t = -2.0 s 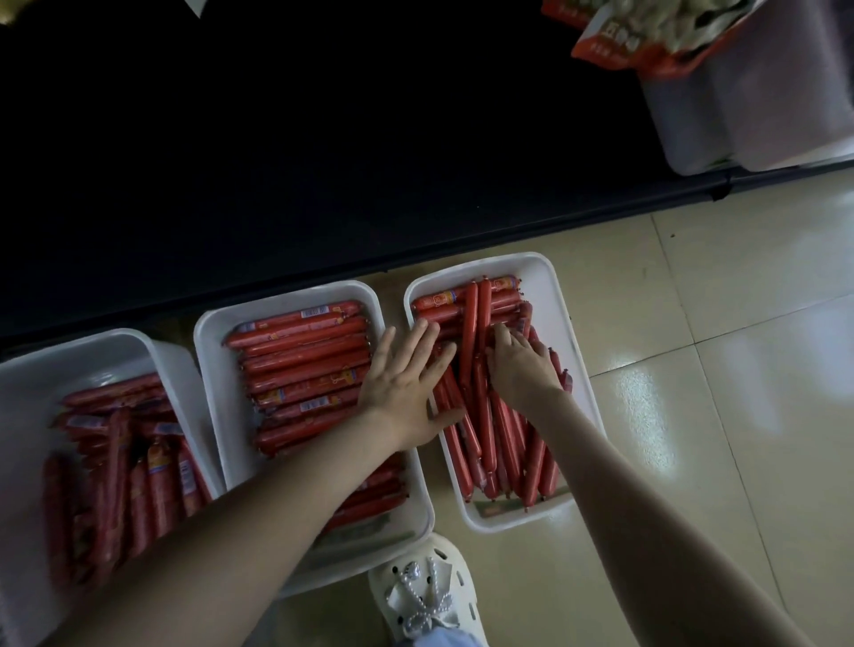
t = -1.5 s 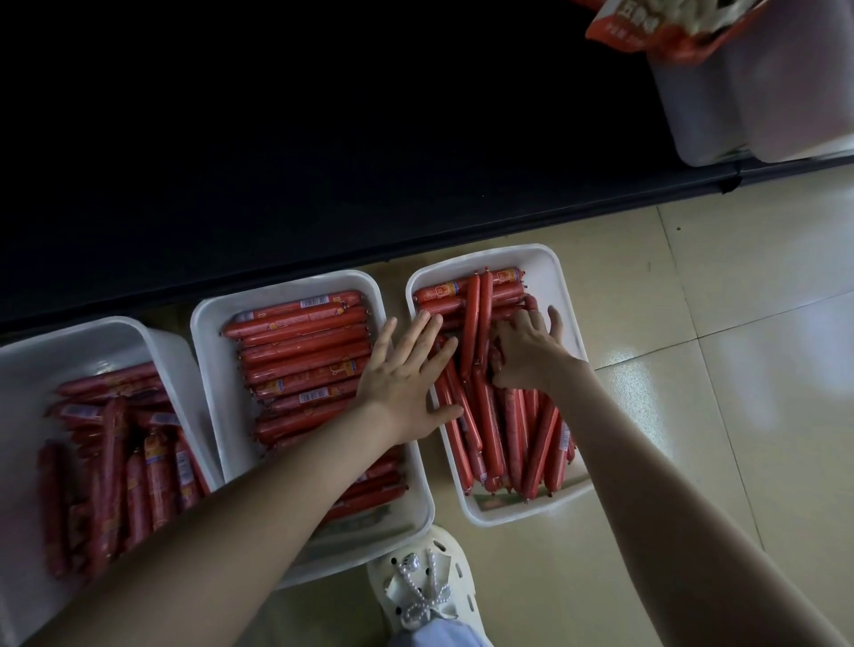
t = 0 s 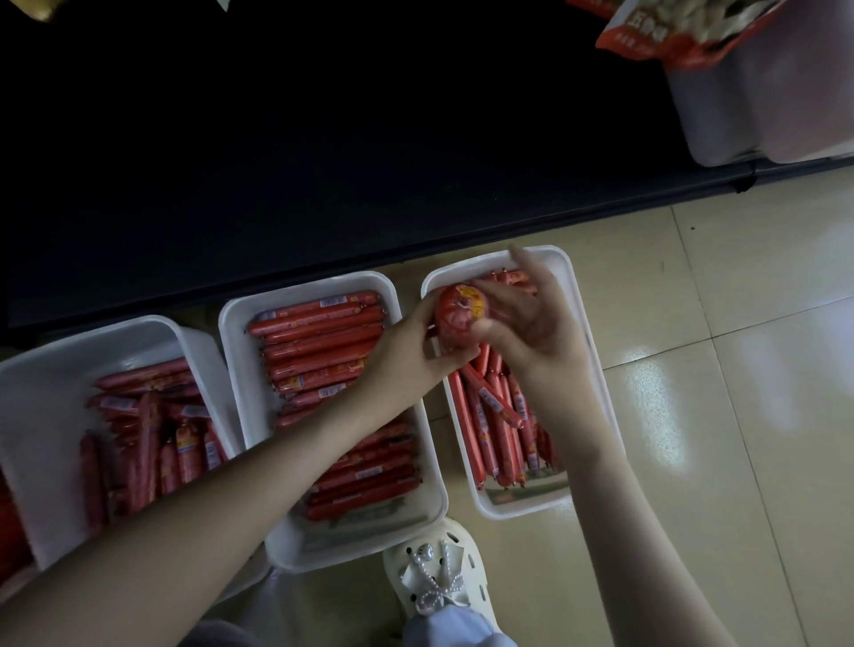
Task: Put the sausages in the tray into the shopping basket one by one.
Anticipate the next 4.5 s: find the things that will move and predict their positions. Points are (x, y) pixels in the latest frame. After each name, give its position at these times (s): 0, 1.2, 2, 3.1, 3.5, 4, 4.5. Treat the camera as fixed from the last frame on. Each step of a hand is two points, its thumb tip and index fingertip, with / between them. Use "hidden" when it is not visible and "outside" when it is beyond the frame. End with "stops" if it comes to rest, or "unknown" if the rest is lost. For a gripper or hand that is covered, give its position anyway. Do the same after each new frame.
thick red sausage: (460, 315) (372, 381) (367, 388) hidden hidden outside outside
thick red sausage with barcode: hidden hidden (480, 448) hidden hidden outside outside
left hand: (477, 345)/(458, 298) (393, 372)/(377, 349) (389, 377)/(374, 350) unknown
right hand: (478, 321)/(500, 261) (442, 368)/(435, 323) (474, 402)/(466, 388) unknown

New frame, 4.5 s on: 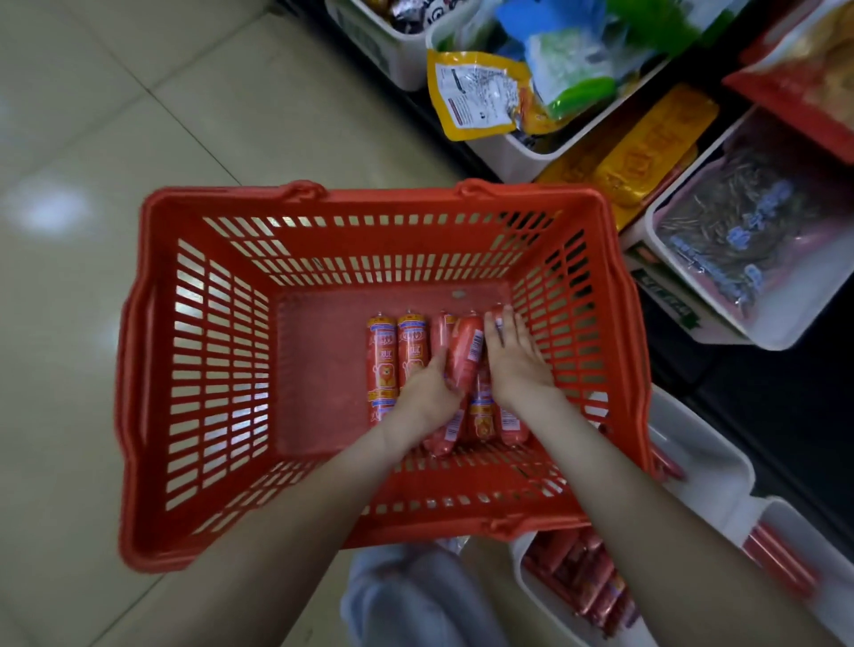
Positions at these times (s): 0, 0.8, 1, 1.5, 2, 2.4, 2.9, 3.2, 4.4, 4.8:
thick red sausage: (456, 380) (487, 373) stops
red sausage with orange label: (382, 370) (382, 370) (380, 373) (396, 374) (456, 372) stops
red sausage with orange label: (412, 360) (412, 360) (412, 360) (412, 360) (414, 379) (411, 380) (396, 377) (396, 374) hidden hidden
left hand: (456, 382)/(442, 340) (475, 386)/(460, 358) (405, 381)/(378, 330) (420, 372)/(375, 326) (421, 366)/(419, 325) (425, 402)/(401, 385) (411, 397)/(388, 382) (434, 388)/(390, 335) outside outside
right hand: (507, 378)/(496, 305) (480, 383)/(469, 331) (476, 393)/(471, 330) (475, 394)/(471, 317) (450, 408)/(450, 324) (455, 405)/(453, 323) (463, 400)/(462, 324) (469, 397)/(468, 321) outside outside

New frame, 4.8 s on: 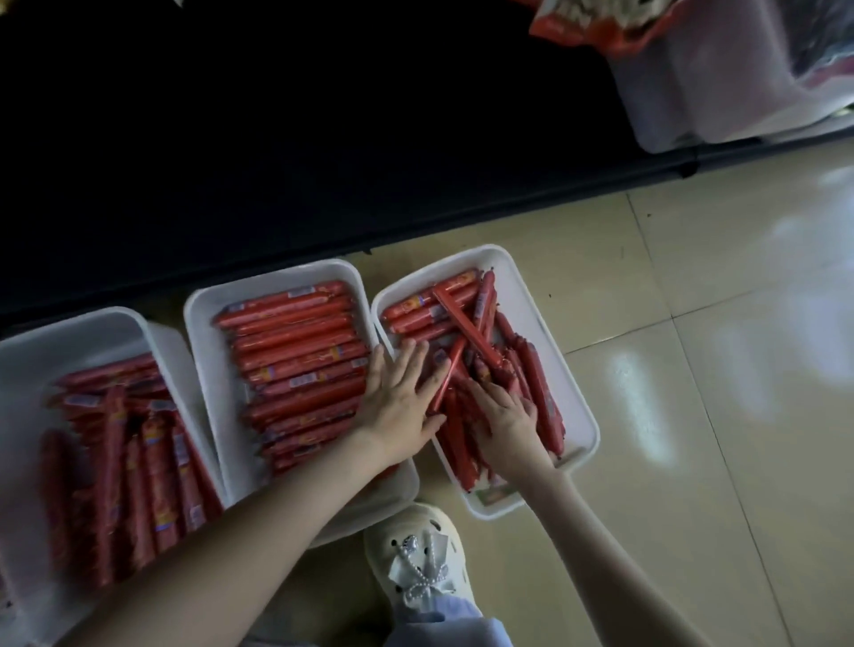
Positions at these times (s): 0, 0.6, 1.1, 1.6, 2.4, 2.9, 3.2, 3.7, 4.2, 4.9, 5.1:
thick red sausage: hidden hidden hidden (493, 386) outside outside outside outside outside outside outside
left hand: (446, 407)/(448, 347) (437, 401)/(427, 332) (442, 404)/(428, 335) (449, 417)/(443, 335) outside outside outside outside outside outside outside
right hand: (477, 415)/(468, 373) (451, 386)/(453, 331) (441, 400)/(448, 345) (471, 398)/(477, 349) outside outside outside outside outside outside outside

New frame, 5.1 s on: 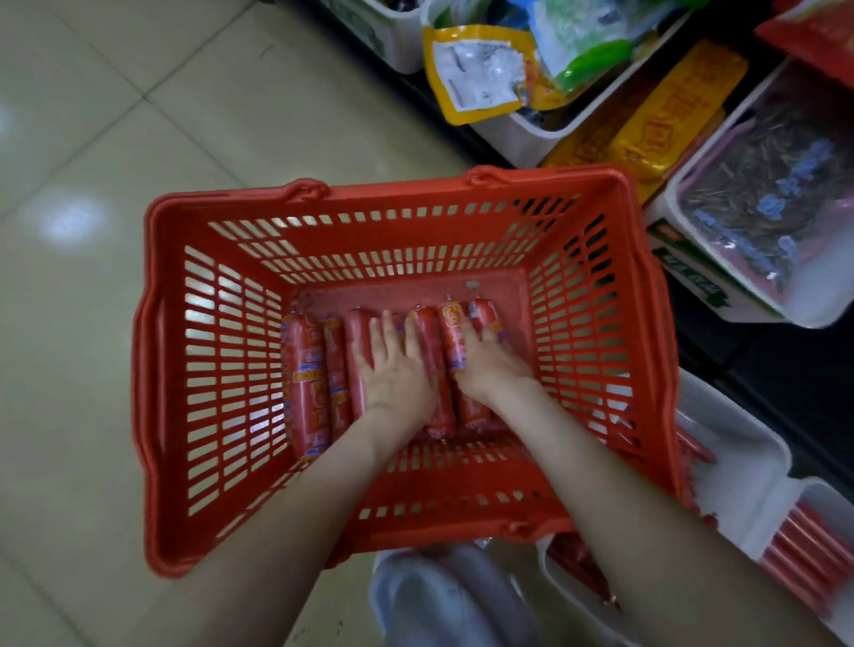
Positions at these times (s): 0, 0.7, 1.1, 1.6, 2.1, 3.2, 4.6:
bunch of thin red sausages: hidden hidden hidden hidden (744, 604) (833, 576) (672, 506)
left hand: (439, 359)/(412, 310) (719, 530)/(750, 485) (726, 597)/(775, 578) (724, 605)/(756, 584) (706, 593)/(739, 590) (842, 614)/outside (682, 538)/(697, 518)
right hand: (463, 365)/(468, 307) (809, 602)/(824, 567) outside outside (737, 612)/(746, 580) (852, 561)/(802, 526) (671, 504)/(679, 492)

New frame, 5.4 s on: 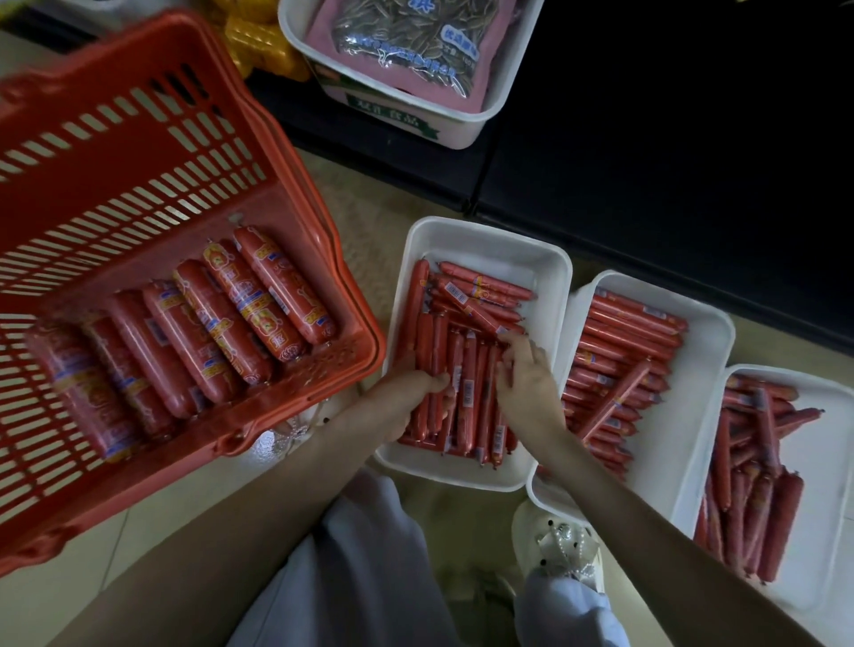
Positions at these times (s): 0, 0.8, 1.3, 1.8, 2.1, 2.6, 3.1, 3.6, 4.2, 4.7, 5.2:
bunch of thin red sausages: (430, 374) (430, 322) (480, 276) (40, 218) (60, 292) (58, 319) (77, 321) (142, 339) (201, 344) (223, 365) (225, 377)
left hand: (448, 381)/(452, 368) (455, 334)/(453, 304) (499, 279)/(493, 253) (75, 241)/(90, 200) (92, 300)/(97, 281) (97, 319)/(87, 303) (95, 333)/(85, 313) (120, 344)/(125, 323) (192, 340)/(172, 293) (207, 364)/(207, 323) (193, 320)/(192, 299)
right hand: (508, 363)/(501, 336) (481, 307)/(483, 288) (492, 278)/(463, 273) (72, 235)/(56, 206) (149, 224)/(132, 202) (185, 241)/(162, 223) (227, 354)/(219, 341) (199, 339)/(178, 303) (205, 322)/(186, 297) (240, 352)/(220, 327) (222, 302)/(203, 265)

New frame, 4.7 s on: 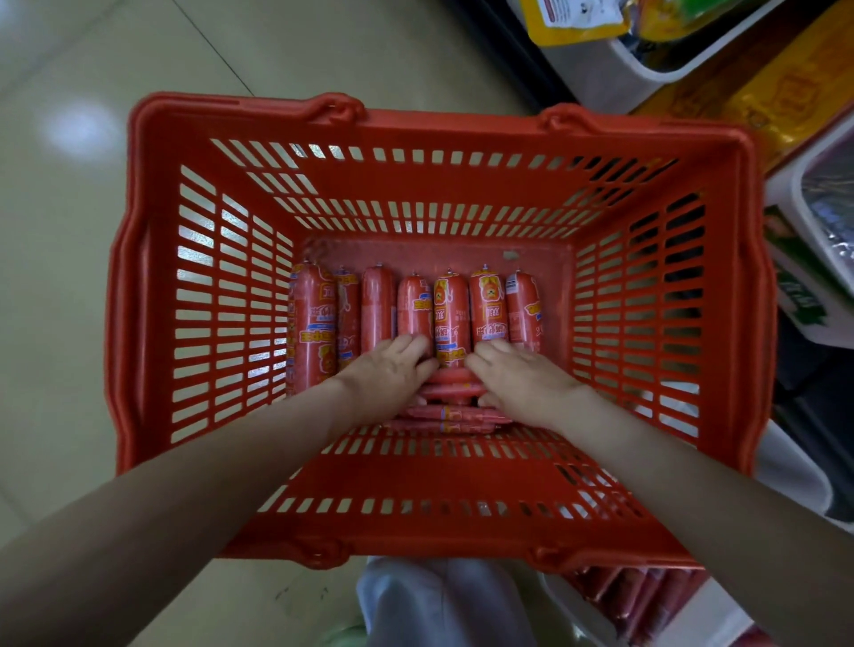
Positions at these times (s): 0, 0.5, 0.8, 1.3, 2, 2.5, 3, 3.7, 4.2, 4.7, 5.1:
thin red sausage: outside outside outside outside outside (811, 638) (788, 615) outside (523, 312) (469, 312) (448, 296)
thin red sausage: hidden hidden hidden hidden hidden (811, 644) (808, 629) outside (546, 312) (487, 315) (462, 306)
left hand: (435, 386)/(446, 343) (469, 352)/(464, 324) (796, 474)/(799, 422) (683, 556)/(711, 514) outside/(812, 624) (826, 610)/(810, 609) (796, 602)/(801, 608) outside (423, 327)/(434, 304) (459, 332)/(454, 283) (440, 339)/(437, 310)
right hand: (470, 392)/(458, 355) (526, 363)/(519, 314) outside (786, 646)/(809, 629) outside (798, 619)/(799, 599) (787, 634)/(794, 623) outside (508, 304)/(516, 286) (458, 304)/(461, 293) (458, 304)/(483, 235)

